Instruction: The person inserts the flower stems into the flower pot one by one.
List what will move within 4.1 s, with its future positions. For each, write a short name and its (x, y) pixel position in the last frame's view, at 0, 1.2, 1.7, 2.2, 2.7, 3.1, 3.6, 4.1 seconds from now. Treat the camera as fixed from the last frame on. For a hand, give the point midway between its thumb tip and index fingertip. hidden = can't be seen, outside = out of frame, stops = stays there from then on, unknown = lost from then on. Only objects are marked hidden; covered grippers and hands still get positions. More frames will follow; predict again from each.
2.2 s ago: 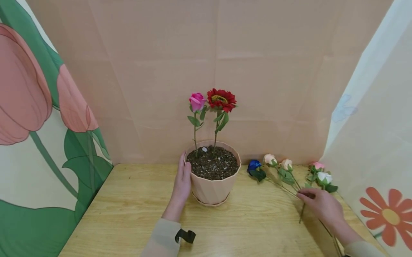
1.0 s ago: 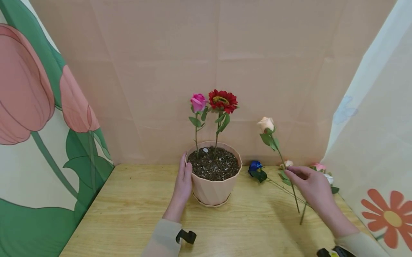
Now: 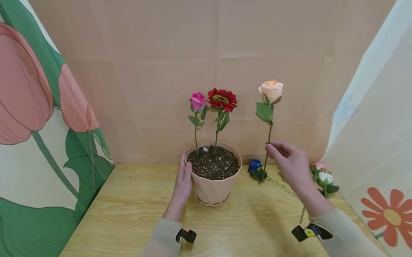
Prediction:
peach rose: (271, 120) (244, 109) (241, 115) (238, 116) (237, 120) (234, 121) stops
right hand: (274, 146) (246, 133) (242, 136) (240, 137) (239, 142) stops

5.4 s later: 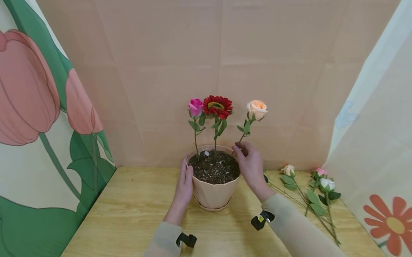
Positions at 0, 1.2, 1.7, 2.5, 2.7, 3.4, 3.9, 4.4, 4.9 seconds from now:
peach rose: (247, 130) (240, 115) (235, 114) (233, 119) (233, 121) (232, 123) (235, 123) stops
right hand: (241, 145) (238, 134) (235, 136) (235, 141) (235, 142) (235, 145) (235, 144) (238, 144) (239, 145)

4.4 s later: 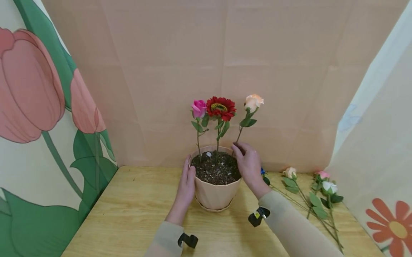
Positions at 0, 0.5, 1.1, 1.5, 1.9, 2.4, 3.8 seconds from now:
right hand: (240, 145) (241, 147) (239, 148) (238, 147) (239, 147) (240, 145) (284, 165)

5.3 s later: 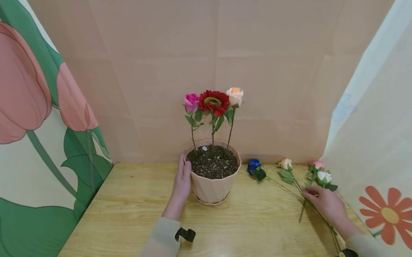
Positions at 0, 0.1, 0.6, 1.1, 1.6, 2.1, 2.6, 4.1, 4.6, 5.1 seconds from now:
peach rose: (295, 179) (295, 179) (295, 179) (292, 181) (290, 182) (290, 173) (289, 161) (248, 121) (232, 112) (210, 124)
right hand: (311, 190) (311, 192) (311, 193) (310, 195) (308, 196) (305, 188) (300, 177) (249, 147) (231, 140) (212, 143)

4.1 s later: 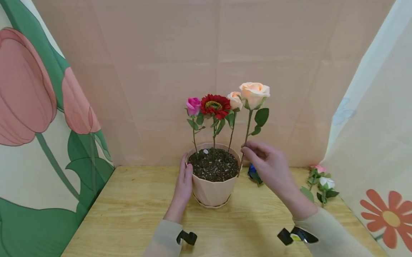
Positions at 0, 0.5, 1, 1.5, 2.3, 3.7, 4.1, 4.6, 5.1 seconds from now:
peach rose: (249, 124) (233, 115) (212, 126) (204, 130) (199, 135) stops
right hand: (250, 149) (233, 142) (214, 145) (208, 148) (206, 153) (207, 150) (210, 150) (235, 151) (261, 157)

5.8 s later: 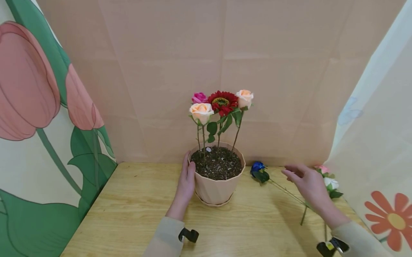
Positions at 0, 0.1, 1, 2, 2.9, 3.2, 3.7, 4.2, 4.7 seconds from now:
blue rose: (270, 179) (270, 179) (270, 179) (270, 179) (269, 174) (268, 168) (269, 158) (265, 151) (268, 141)
right hand: (291, 169) (292, 172) (298, 188) (298, 194) (296, 191) (294, 187) (290, 177) (281, 171) (277, 163)

